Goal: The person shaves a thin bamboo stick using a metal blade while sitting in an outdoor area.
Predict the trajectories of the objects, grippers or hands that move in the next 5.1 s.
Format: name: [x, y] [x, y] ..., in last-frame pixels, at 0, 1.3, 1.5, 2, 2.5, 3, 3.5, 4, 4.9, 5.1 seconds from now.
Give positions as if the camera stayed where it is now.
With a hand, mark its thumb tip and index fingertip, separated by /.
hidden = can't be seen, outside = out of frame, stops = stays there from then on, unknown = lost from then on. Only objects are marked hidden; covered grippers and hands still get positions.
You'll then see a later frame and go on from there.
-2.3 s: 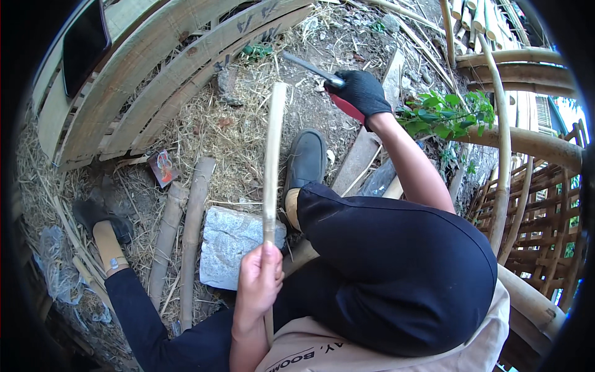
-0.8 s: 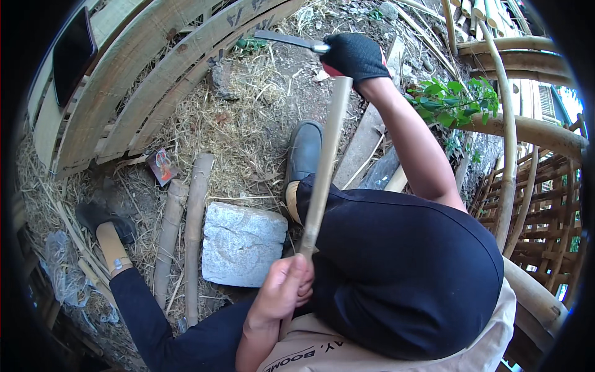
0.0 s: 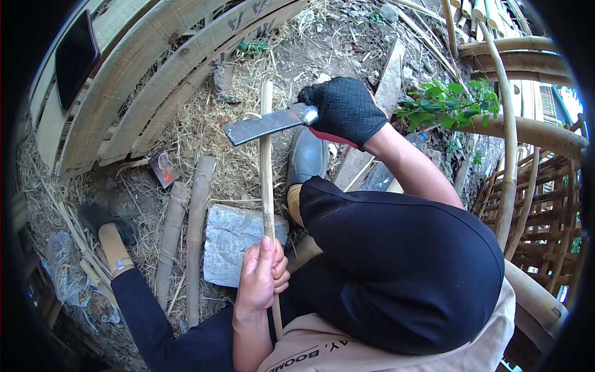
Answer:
thin bamboo stick: [268, 205] [292, 204] [284, 204] [270, 208] [261, 205] [263, 211] [267, 204] [262, 209] [244, 210] [244, 214]
metal blade knife: [290, 118] [322, 39] [344, 54] [288, 159] [325, 77] [282, 179] [330, 61] [284, 164] [331, 109] [320, 108]
left hand: [265, 233]/[273, 264] [281, 243]/[286, 275] [269, 234]/[275, 266] [264, 232]/[272, 264] [255, 231]/[265, 262] [258, 233]/[268, 264] [263, 234]/[273, 263] [260, 230]/[273, 256] [249, 226]/[260, 245] [250, 227]/[260, 244]
right hand: [313, 115]/[312, 108] [329, 54]/[334, 53] [333, 79]/[342, 79] [303, 147]/[295, 138] [326, 101]/[331, 92] [302, 164]/[290, 151] [326, 80]/[334, 75] [310, 155]/[306, 148] [321, 131]/[325, 134] [317, 125]/[309, 138]

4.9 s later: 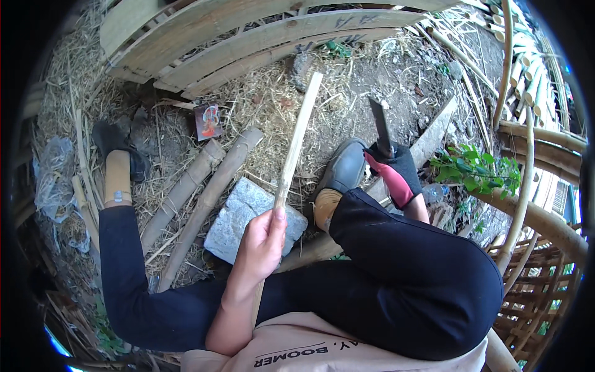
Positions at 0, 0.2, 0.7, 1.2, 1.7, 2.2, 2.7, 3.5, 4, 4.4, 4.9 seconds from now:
thin bamboo stick: [282, 193] [279, 197] [280, 194] [268, 189] [266, 189] [273, 191] [275, 204] [233, 204] [230, 197] [235, 200] [227, 196]
metal blade knife: [383, 133] [375, 129] [379, 138] [327, 92] [322, 120] [335, 132] [360, 118] [333, 96] [235, 74] [234, 107] [271, 115]
left hand: [282, 210]/[283, 231] [281, 211]/[282, 231] [279, 209]/[282, 229] [265, 203]/[270, 228] [262, 203]/[267, 227] [261, 202]/[267, 228] [281, 199]/[282, 221] [236, 138]/[241, 163] [223, 114]/[226, 128] [241, 254]/[249, 251] [227, 222]/[236, 242]
right hand: [368, 149]/[368, 153] [368, 142]/[355, 151] [366, 166]/[361, 173] [329, 117]/[329, 130] [353, 127]/[356, 121] [342, 148]/[349, 140] [352, 152]/[355, 153] [388, 138]/[399, 105] [288, 110]/[301, 78] [263, 147]/[282, 128] [304, 153]/[311, 130]

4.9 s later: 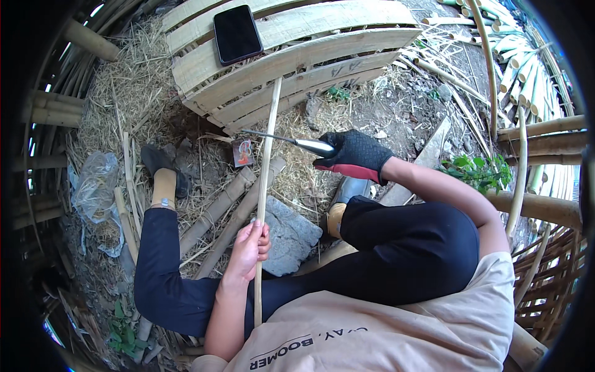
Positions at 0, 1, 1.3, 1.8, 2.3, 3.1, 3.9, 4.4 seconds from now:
thin bamboo stick: [262, 198] [292, 187] [291, 183] [287, 188] [289, 187] [287, 186] [290, 182] [289, 187]
metal blade knife: [296, 141] [315, 175] [323, 151] [323, 155] [320, 150] [324, 126] [315, 189] [324, 160]
left hand: [261, 218]/[266, 234] [283, 210]/[287, 231] [281, 209]/[286, 231] [278, 209]/[286, 229] [281, 210]/[288, 232] stops
right hand: [319, 167]/[324, 152] [330, 170]/[330, 164] [338, 153]/[336, 146] [342, 156]/[341, 152] [332, 154]/[332, 147] [342, 136]/[344, 130] [328, 178]/[325, 170] [337, 167]/[336, 159]

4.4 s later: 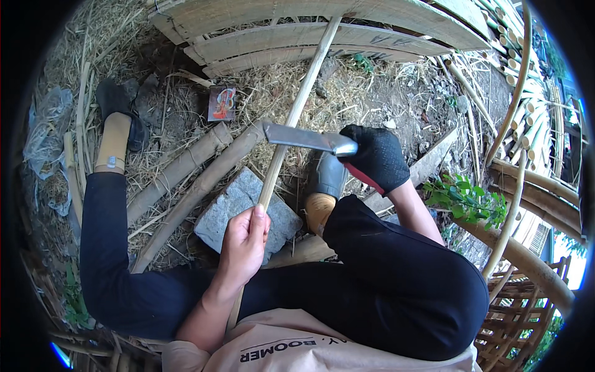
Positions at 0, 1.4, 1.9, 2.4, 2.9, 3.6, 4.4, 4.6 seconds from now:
metal blade knife: [323, 141] [295, 181] [303, 160] [356, 87] [301, 174] [321, 120] [318, 155] [298, 180]
right hand: [337, 155]/[339, 143] [326, 166]/[324, 158] [329, 149]/[322, 140] [373, 104]/[375, 99] [326, 166]/[325, 156] [341, 123]/[339, 114] [340, 157]/[343, 147] [330, 174]/[329, 164]

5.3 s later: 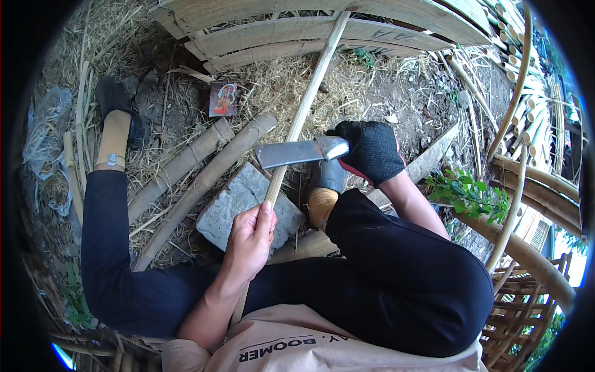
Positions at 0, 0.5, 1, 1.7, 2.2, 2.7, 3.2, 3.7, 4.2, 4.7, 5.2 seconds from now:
thin bamboo stick: [280, 170] [280, 169] [284, 170] [286, 166] [285, 166] [292, 163] stops
metal blade knife: [315, 150] [323, 140] [326, 154] [311, 167] [349, 119] [310, 173] [316, 164] [349, 121] [306, 179] [319, 160] [345, 126]
right hand: [338, 147]/[337, 137] [349, 132]/[347, 124] [348, 156]/[349, 146] [337, 161]/[336, 149] [364, 128]/[366, 119] [337, 171]/[336, 158] [338, 155]/[337, 144] [359, 129]/[363, 122] [334, 173]/[333, 159] [340, 151]/[336, 139] [353, 138]/[356, 130]

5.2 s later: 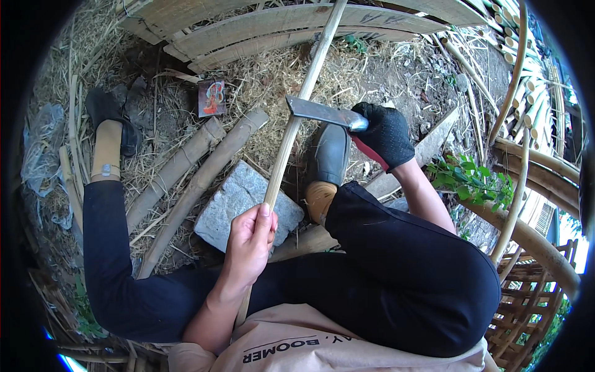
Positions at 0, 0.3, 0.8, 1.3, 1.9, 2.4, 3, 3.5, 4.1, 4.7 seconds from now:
metal blade knife: [337, 116] [308, 167] [310, 152] [334, 105] [296, 180] [322, 102] [308, 154] [309, 157] [332, 125] [301, 179]
right hand: [346, 128]/[349, 120] [330, 160]/[328, 147] [328, 140]/[324, 128] [349, 114]/[347, 101] [321, 161]/[308, 149] [339, 113]/[342, 104] [331, 151]/[331, 138] [329, 148]/[328, 135] [349, 132]/[350, 120] [331, 170]/[325, 154]

